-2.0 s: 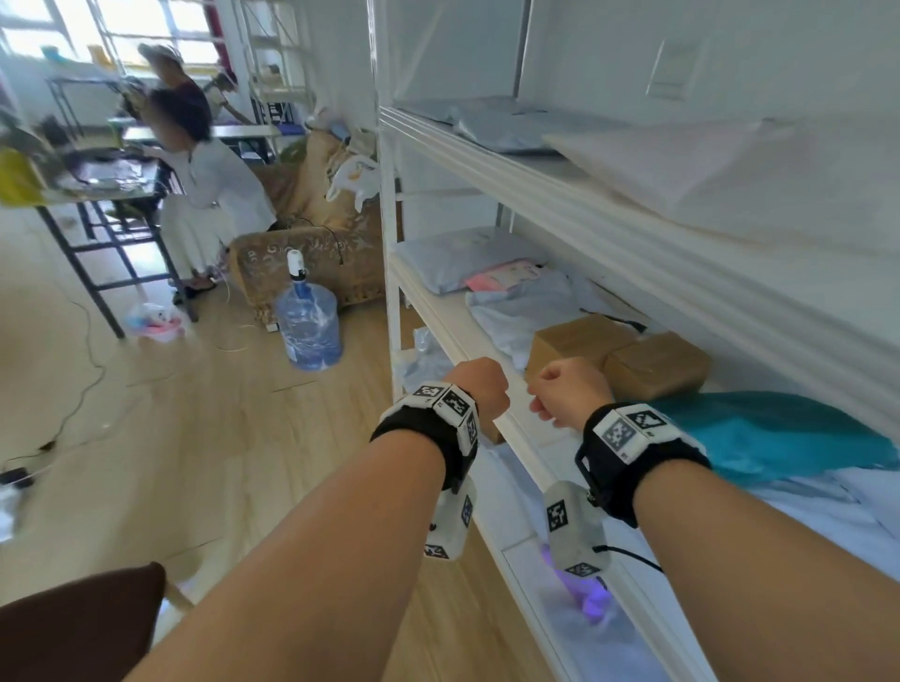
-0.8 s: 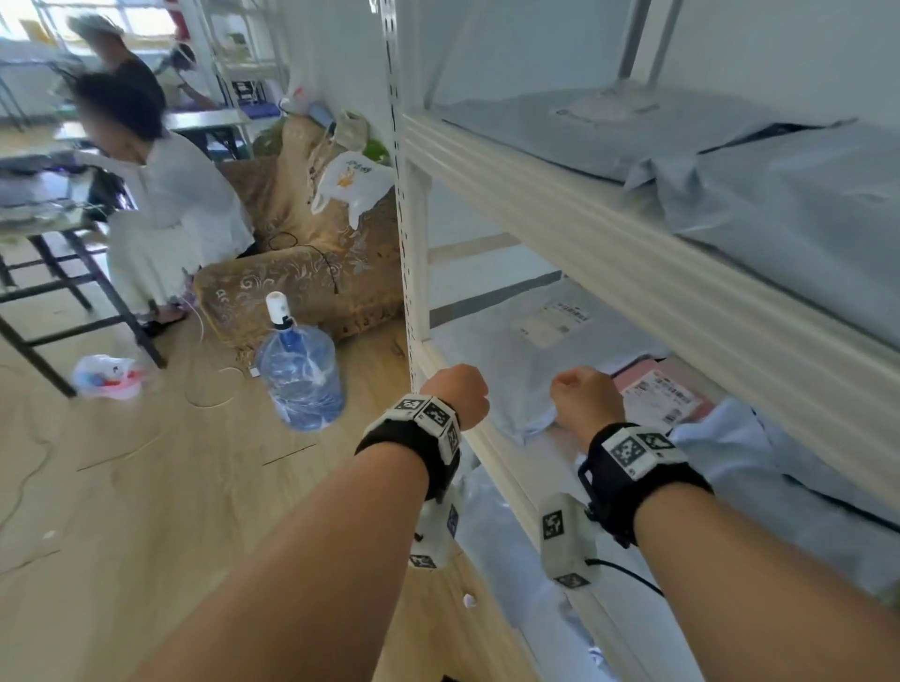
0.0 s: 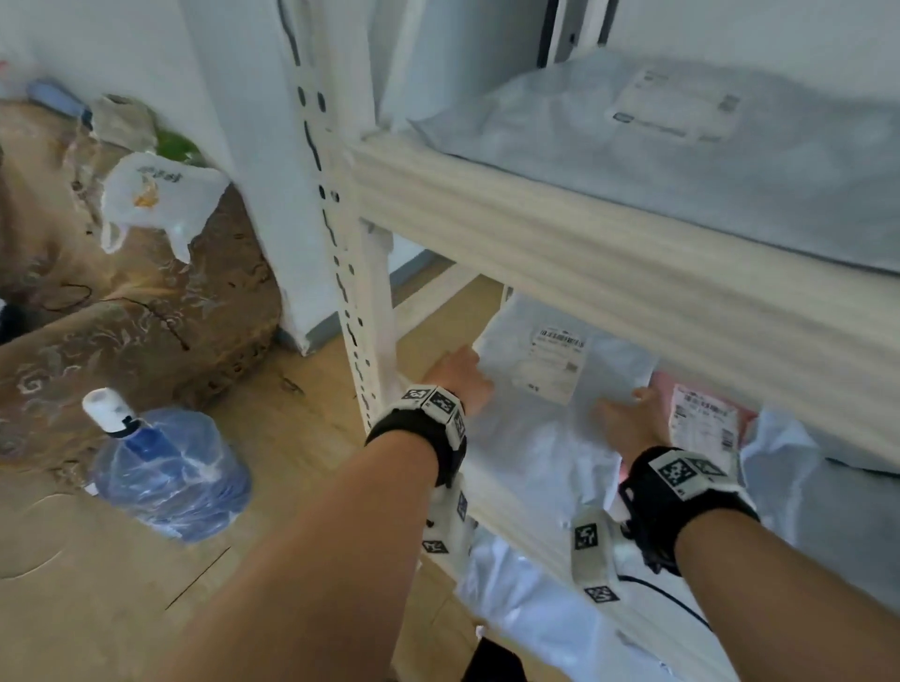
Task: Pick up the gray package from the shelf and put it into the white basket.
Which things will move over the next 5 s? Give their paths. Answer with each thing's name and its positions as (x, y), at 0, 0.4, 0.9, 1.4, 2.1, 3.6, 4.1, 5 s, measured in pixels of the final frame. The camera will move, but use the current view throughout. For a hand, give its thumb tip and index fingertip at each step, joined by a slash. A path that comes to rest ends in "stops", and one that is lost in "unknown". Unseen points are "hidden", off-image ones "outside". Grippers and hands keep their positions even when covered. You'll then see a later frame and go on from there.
gray plastic mailer with blue-outlined sticker: (830, 506) (830, 506) (830, 506) (830, 506) (830, 506) (876, 540) outside outside
left hand: (483, 384)/(474, 360) (523, 405)/(471, 350) (527, 391)/(457, 343) (522, 387)/(471, 346) (588, 403)/(595, 380) (660, 481)/(680, 448) (719, 505)/(721, 475) outside/(851, 680)
right hand: (597, 405)/(612, 399) (583, 414)/(602, 402) (616, 471)/(615, 430) (602, 457)/(593, 438) (636, 457)/(721, 443) (787, 554)/(804, 553) outside outside

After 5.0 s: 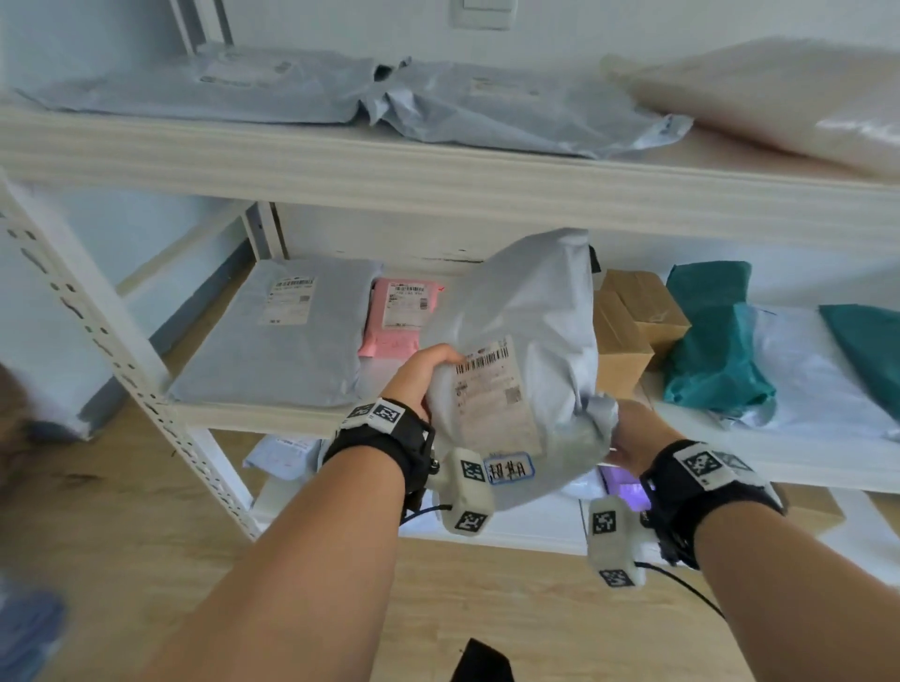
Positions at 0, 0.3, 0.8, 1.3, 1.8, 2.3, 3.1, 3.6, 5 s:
gray plastic mailer with blue-outlined sticker: (523, 366) (504, 373) (518, 386) (539, 391) (558, 423) (603, 445) outside outside outside
left hand: (473, 359)/(470, 367) (467, 388)/(455, 386) (482, 390)/(443, 370) (486, 420)/(459, 399) (501, 463)/(486, 436) (537, 469)/(532, 449) (825, 577)/(800, 542) outside outside
right hand: (585, 415)/(578, 413) (581, 364)/(573, 376) (547, 394)/(555, 395) (566, 400)/(573, 399) (591, 434)/(593, 432) (644, 480)/(652, 482) outside outside outside

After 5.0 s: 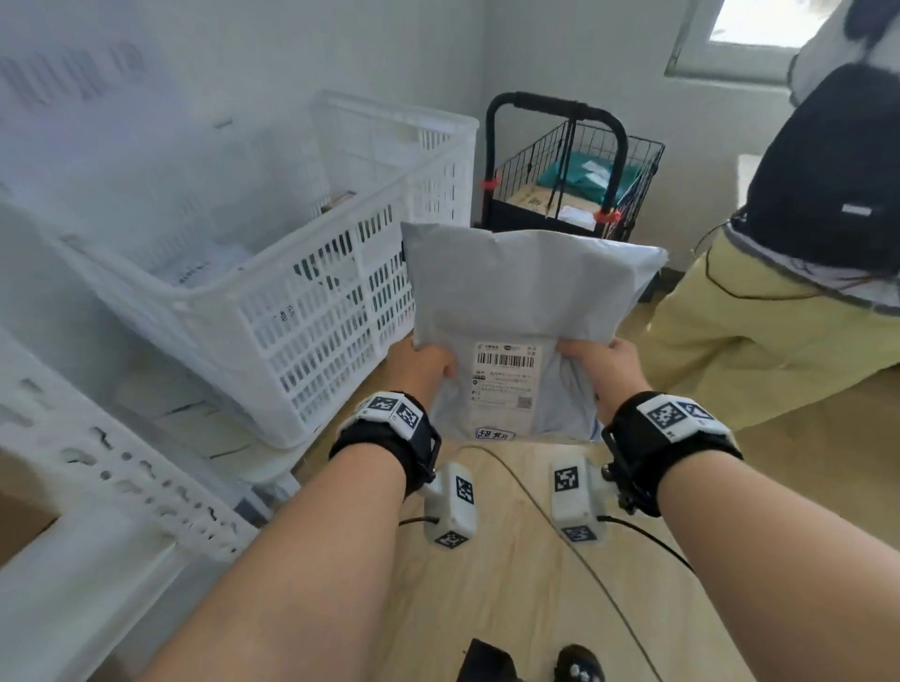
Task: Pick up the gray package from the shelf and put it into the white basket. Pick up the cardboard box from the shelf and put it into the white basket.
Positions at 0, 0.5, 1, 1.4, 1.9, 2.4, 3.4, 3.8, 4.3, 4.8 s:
gray plastic mailer with blue-outlined sticker: (517, 326) (574, 163) (467, 9) outside (225, 105) (249, 244) (241, 259) (261, 238) stops
left hand: (455, 368)/(449, 361) (493, 226)/(497, 217) (396, 71)/(387, 75) (266, 8)/(259, 27) (173, 136)/(169, 143) (196, 274)/(166, 289) (239, 275)/(199, 274) (209, 247)/(210, 254) (197, 198)/(202, 197) (237, 197)/(245, 205)
right hand: (554, 344)/(565, 341) (590, 185)/(601, 178) (489, 40)/(487, 42) outside (243, 125)/(249, 134) (268, 249)/(276, 254) (254, 244)/(244, 244) (248, 211)/(262, 216) (238, 148)/(243, 164) (277, 169)/(279, 185)

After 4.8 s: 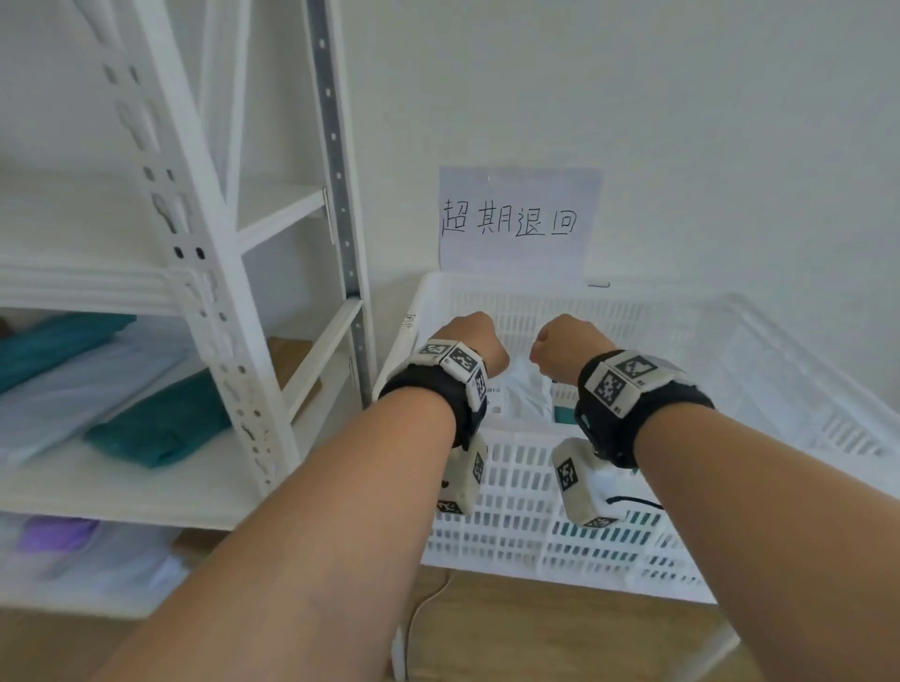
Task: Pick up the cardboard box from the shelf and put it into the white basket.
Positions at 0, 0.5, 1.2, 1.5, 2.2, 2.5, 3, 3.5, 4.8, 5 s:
left hand: (488, 352)/(488, 361) (368, 396)/(380, 405) outside outside outside outside outside outside outside outside
right hand: (544, 350)/(541, 362) (418, 396)/(421, 413) outside outside outside outside outside outside outside outside

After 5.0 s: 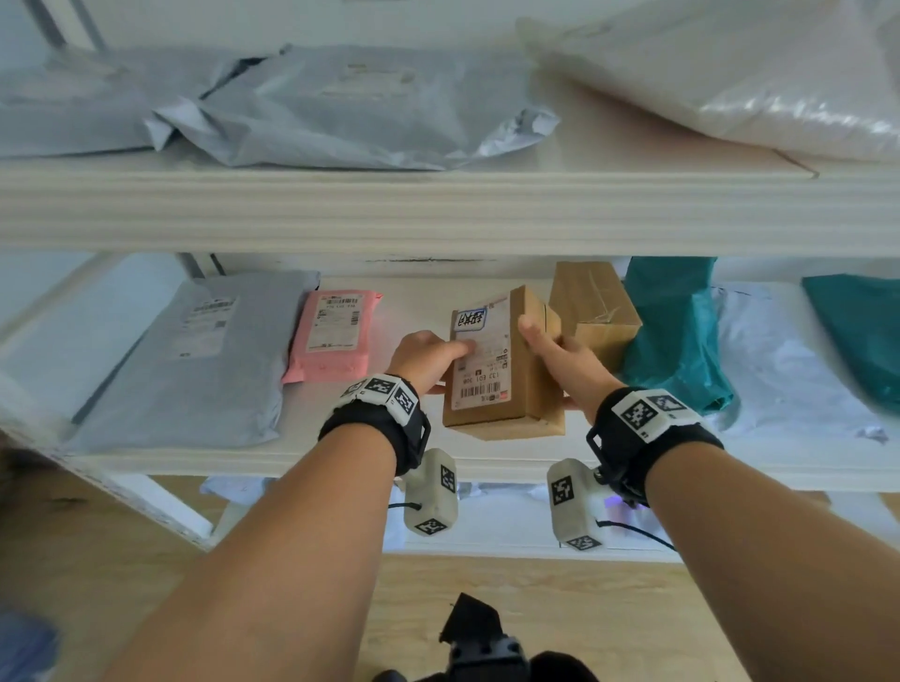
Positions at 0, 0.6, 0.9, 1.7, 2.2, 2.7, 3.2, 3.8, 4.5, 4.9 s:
small cardboard box with shipping label: (503, 363) (518, 434) (522, 400) (533, 379) (536, 404) (669, 481) outside outside outside outside
left hand: (477, 341)/(461, 353) (509, 392)/(512, 341) (498, 369)/(488, 371) (522, 349)/(519, 366) (529, 370)/(523, 385) (663, 449)/(651, 450) outside outside outside outside
right hand: (520, 323)/(536, 341) (505, 414)/(512, 366) (525, 362)/(565, 344) (546, 346)/(549, 338) (555, 371)/(555, 362) (701, 457)/(704, 442) outside outside outside outside

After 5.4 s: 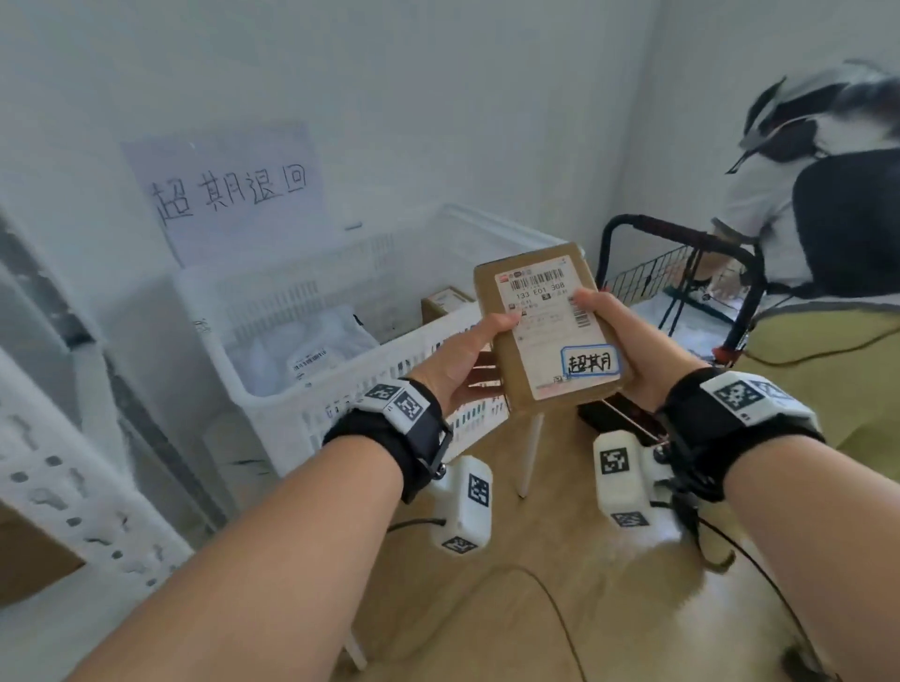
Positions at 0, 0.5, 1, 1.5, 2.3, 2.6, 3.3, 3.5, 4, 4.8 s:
small cardboard box with shipping label: (550, 328) (493, 190) (450, 236) (452, 273) (454, 274) (443, 281) hidden hidden hidden hidden
left hand: (519, 318)/(524, 338) (468, 179)/(471, 207) (437, 226)/(437, 250) (441, 274)/(441, 284) (427, 276)/(417, 284) (383, 264)/(374, 274) (298, 287)/(285, 300) (274, 333)/(266, 345) (104, 681)/outside outside
right hand: (569, 298)/(553, 315) (505, 160)/(502, 190) (457, 225)/(462, 242) (457, 264)/(456, 259) (442, 262)/(434, 264) (400, 251)/(396, 256) (304, 279)/(304, 292) (280, 314)/(290, 330) (126, 575)/(145, 587) outside

